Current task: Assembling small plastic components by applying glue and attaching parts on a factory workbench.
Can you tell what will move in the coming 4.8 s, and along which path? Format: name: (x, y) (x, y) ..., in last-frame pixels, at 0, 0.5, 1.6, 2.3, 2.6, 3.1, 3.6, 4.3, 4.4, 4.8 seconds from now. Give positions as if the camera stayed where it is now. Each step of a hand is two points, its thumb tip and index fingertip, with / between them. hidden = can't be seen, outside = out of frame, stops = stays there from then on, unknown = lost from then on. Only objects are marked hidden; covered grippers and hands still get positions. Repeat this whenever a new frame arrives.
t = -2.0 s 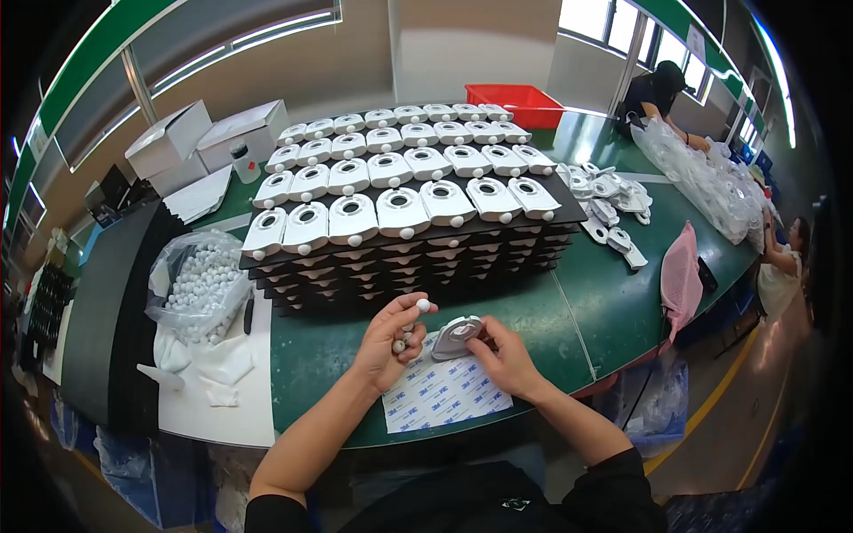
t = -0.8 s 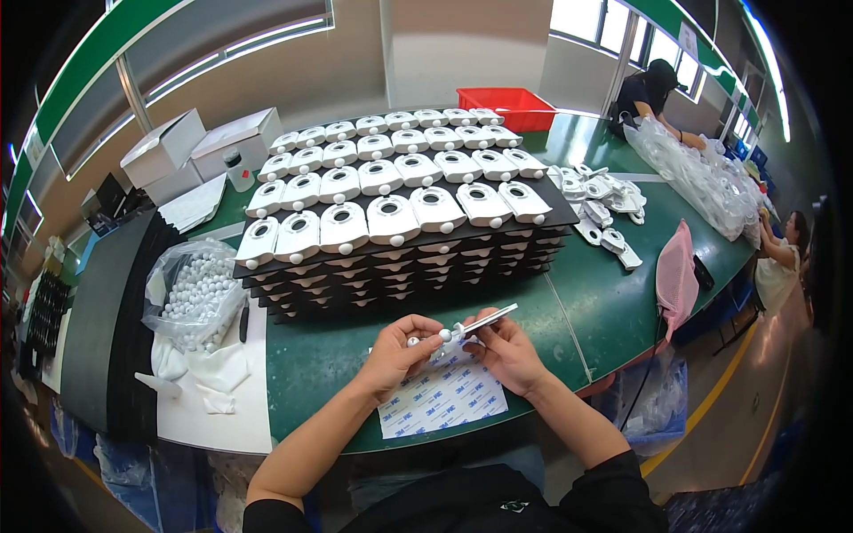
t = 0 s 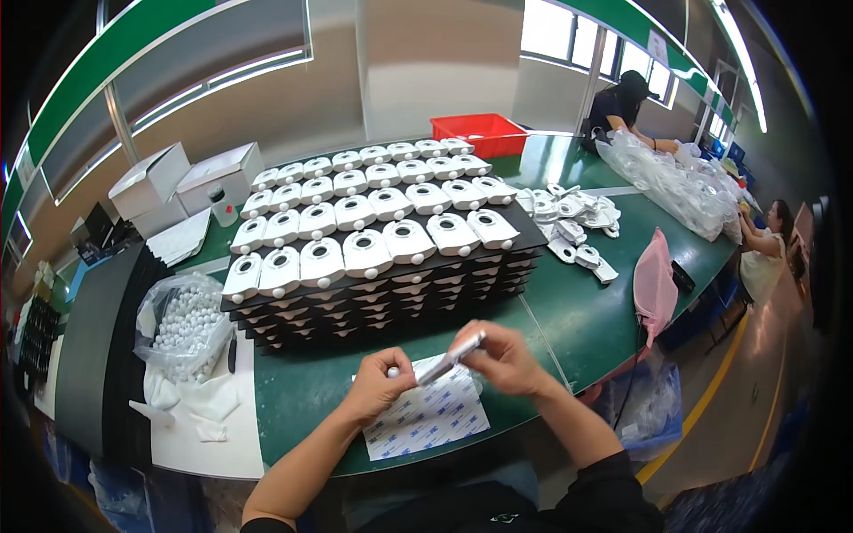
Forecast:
white plastic housing: (453, 357) (533, 220) (520, 225) (520, 225) (520, 225) (520, 225) hidden hidden hidden hidden
small white ball cap: (422, 381) (547, 239) hidden hidden hidden hidden hidden hidden hidden hidden
black foam sheet: (96, 341) (96, 341) (96, 341) (86, 346) (69, 213) (337, 140) (380, 199) (371, 201) (375, 200) (384, 210)
left hand: (421, 378)/(408, 380) (396, 344)/(401, 363) (102, 311)/(87, 316) (107, 358)/(102, 366) (51, 261)/(44, 268) (260, 224)/(273, 196) (337, 291)/(308, 239) (210, 274)/(216, 305) (210, 272)/(216, 304) (200, 322)/(204, 318)
right hand: (464, 357)/(458, 346) (543, 212)/(535, 208) (544, 274)/(542, 267) (549, 277)/(547, 274) (547, 279)/(546, 275) (543, 280)/(543, 279) (553, 271)/(554, 263) unknown

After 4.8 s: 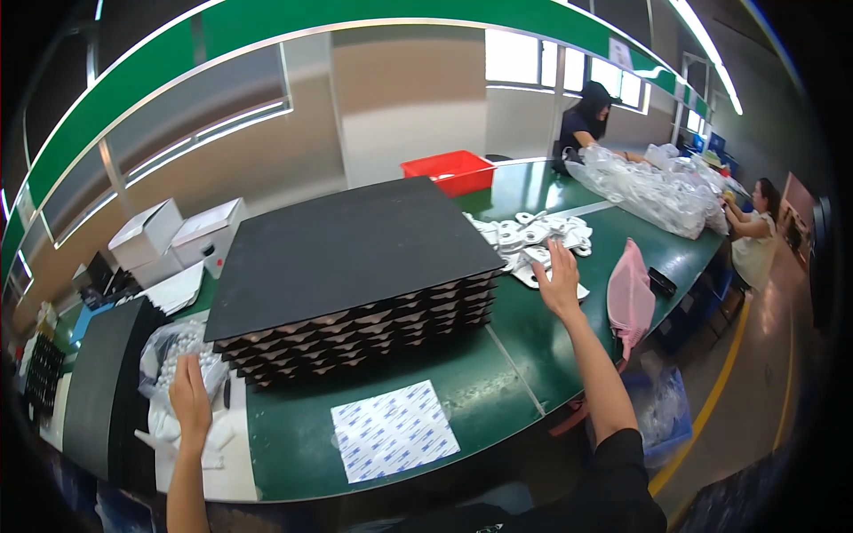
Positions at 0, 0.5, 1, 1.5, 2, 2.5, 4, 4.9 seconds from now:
white plastic housing: hidden hidden hidden hidden hidden hidden (459, 499) (515, 500)
pile of white plastic housings: (533, 240) (533, 240) (518, 240) (525, 254) (527, 267) (533, 272) (543, 269) (543, 269)
left hand: (193, 363)/(198, 360) (261, 439)/(258, 433) (255, 445)/(252, 443) (253, 449)/(249, 447) (257, 451)/(253, 450) (260, 442)/(256, 441) (322, 454)/(322, 445) (423, 293)/(404, 298)
right hand: (536, 265)/(552, 241) (543, 257)/(554, 239) (542, 218)/(548, 221) (529, 236)/(539, 235) (446, 221)/(461, 214) (481, 242)/(480, 231) (470, 496)/(471, 485) (530, 499)/(524, 495)

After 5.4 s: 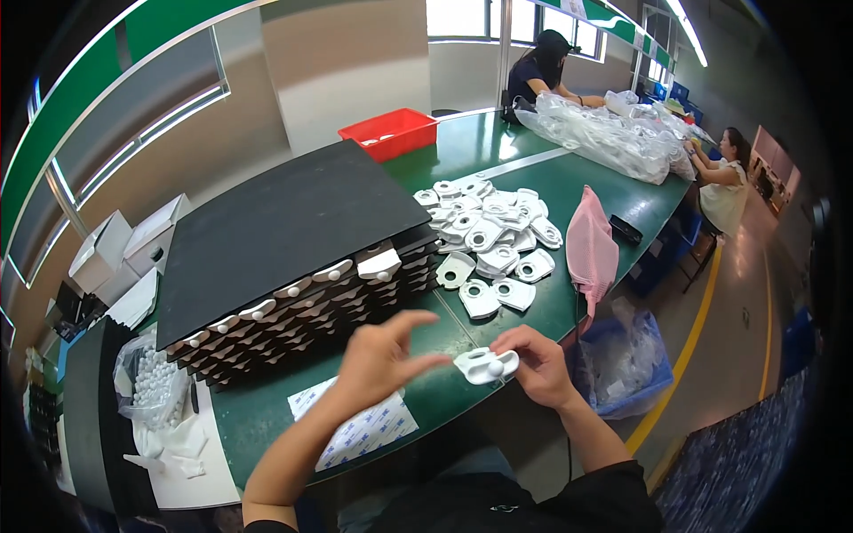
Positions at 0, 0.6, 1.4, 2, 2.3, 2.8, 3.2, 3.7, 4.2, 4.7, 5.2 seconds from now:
white plastic housing: (485, 365) (447, 348) (459, 249) (423, 239) (419, 244) (414, 237) (403, 228) hidden hidden hidden hidden
black foam sheet: (287, 233) (287, 233) (287, 233) (278, 230) (280, 230) (283, 228) (270, 222) (274, 230) (257, 239) (258, 237) (264, 235)
white plastic housing: (380, 264) (380, 264) (381, 259) (377, 252) (379, 251) (374, 248) (374, 248) hidden hidden hidden hidden
left hand: (447, 362)/(432, 323) (427, 364)/(439, 344) (369, 277)/(369, 272) (379, 264)/(347, 253) (377, 258)/(346, 257) (352, 259)/(335, 265) (340, 244)/(325, 255) (294, 271)/(278, 250) (154, 343)/(172, 367) (153, 340)/(169, 356) (258, 350)/(256, 358)
right hand: (504, 362)/(501, 351) (476, 366)/(465, 349) (486, 254)/(480, 256) (432, 235)/(441, 231) (421, 256)/(435, 223) (422, 249)/(438, 210) (417, 249)/(433, 215) (428, 245)/(442, 212) (432, 230)/(432, 209) (425, 230)/(430, 207) (396, 264)/(391, 265)

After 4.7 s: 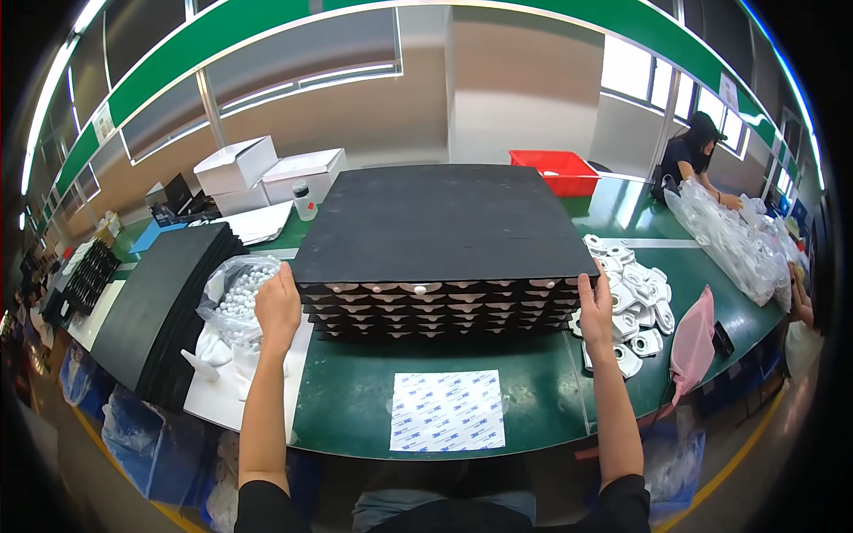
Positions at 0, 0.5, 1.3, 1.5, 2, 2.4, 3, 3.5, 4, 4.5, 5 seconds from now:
left hand: (285, 264)/(290, 285) (405, 319)/(395, 325) (377, 305)/(374, 300) (379, 306)/(376, 303) (394, 297)/(392, 293) (375, 293)/(375, 283) (288, 265)/(294, 281) (278, 276)/(290, 283) (342, 291)/(328, 282) (280, 283)/(285, 273) (283, 292)/(299, 308)
right hand: (585, 276)/(592, 257) (558, 295)/(552, 294) (588, 285)/(584, 286) (587, 286)/(583, 285) (581, 297)/(577, 296) (591, 301)/(588, 298) (585, 280)/(595, 258) (584, 280)/(595, 255) (585, 283)/(597, 257) (591, 294)/(603, 268) (583, 300)/(594, 278)

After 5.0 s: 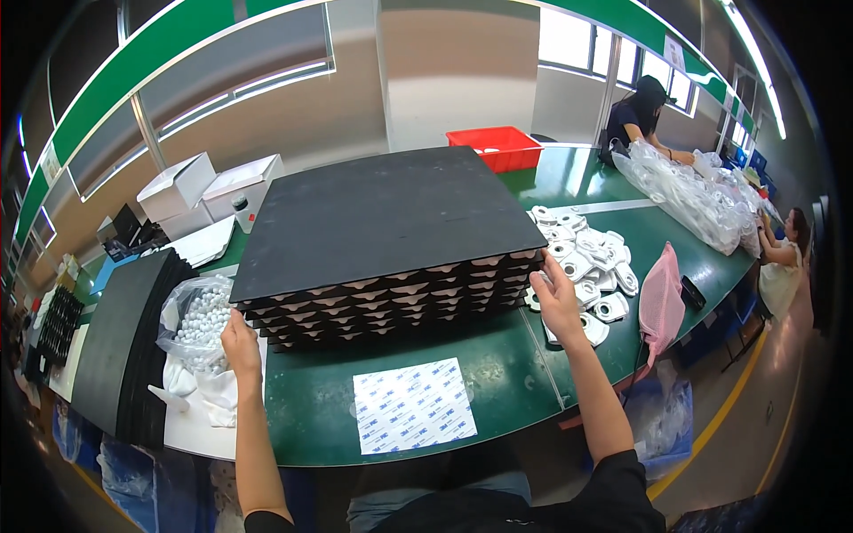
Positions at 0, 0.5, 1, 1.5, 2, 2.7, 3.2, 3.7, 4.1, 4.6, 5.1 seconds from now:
white plastic housing: (553, 330) (553, 330) (553, 330) (553, 330) (552, 323) (542, 354) (442, 363) (423, 373) (425, 377) (459, 356) (437, 384)
small white ball cap: hidden hidden hidden hidden hidden (328, 397) (404, 333) (394, 338) (390, 333) (405, 350) (408, 353)
left hand: (231, 310)/(250, 324) (223, 304)/(237, 299) (226, 296)/(239, 298) (224, 296)/(242, 312) (226, 345)/(232, 335) (319, 391)/(335, 396) (401, 336)/(405, 336) (389, 342)/(401, 331) (386, 336)/(399, 327) (404, 356)/(410, 341) (407, 360)/(413, 344)
right hand: (535, 274)/(544, 250) (538, 268)/(546, 242) (539, 263)/(547, 239) (538, 263)/(548, 239) (557, 335)/(562, 323) (555, 371)/(557, 336) (464, 368)/(460, 361) (444, 375)/(442, 368) (446, 376)/(444, 368) (466, 360)/(459, 353) (467, 392)/(461, 389)

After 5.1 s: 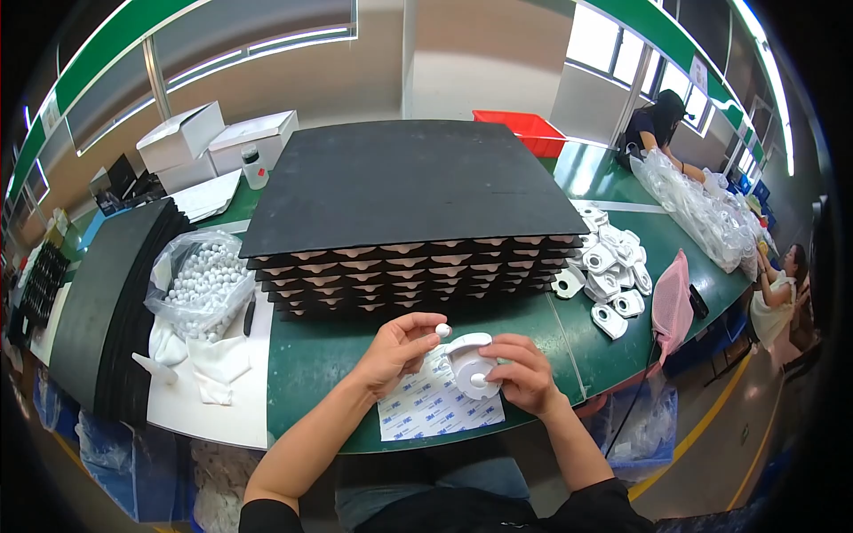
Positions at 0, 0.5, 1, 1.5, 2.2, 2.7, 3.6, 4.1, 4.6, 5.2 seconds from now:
white plastic housing: (473, 365) (494, 325) (490, 328) (476, 325) (297, 181) (286, 180) stops
small white ball cap: (443, 330) (449, 333) (449, 337) (443, 347) (296, 198) (282, 190) stops
white plastic housing: (609, 321) (609, 321) (609, 321) (609, 321) (609, 321) (609, 321) (591, 349) (461, 348) (455, 356) (450, 361)
left hand: (440, 337)/(445, 321) (446, 334)/(452, 328) (445, 336)/(450, 334) (445, 351)/(447, 340) (409, 309)/(417, 306) (409, 314)/(411, 300) (427, 318)/(428, 312) (414, 309)/(420, 299) (412, 309)/(422, 302) (422, 317)/(427, 308)
right hand: (497, 376)/(496, 372) (496, 334)/(495, 327) (490, 333)/(488, 328) (472, 336)/(470, 323) (305, 168)/(312, 165) (338, 178)/(338, 165) (601, 355)/(605, 336) (474, 357)/(472, 349) (472, 359)/(470, 350) (470, 363)/(469, 352)

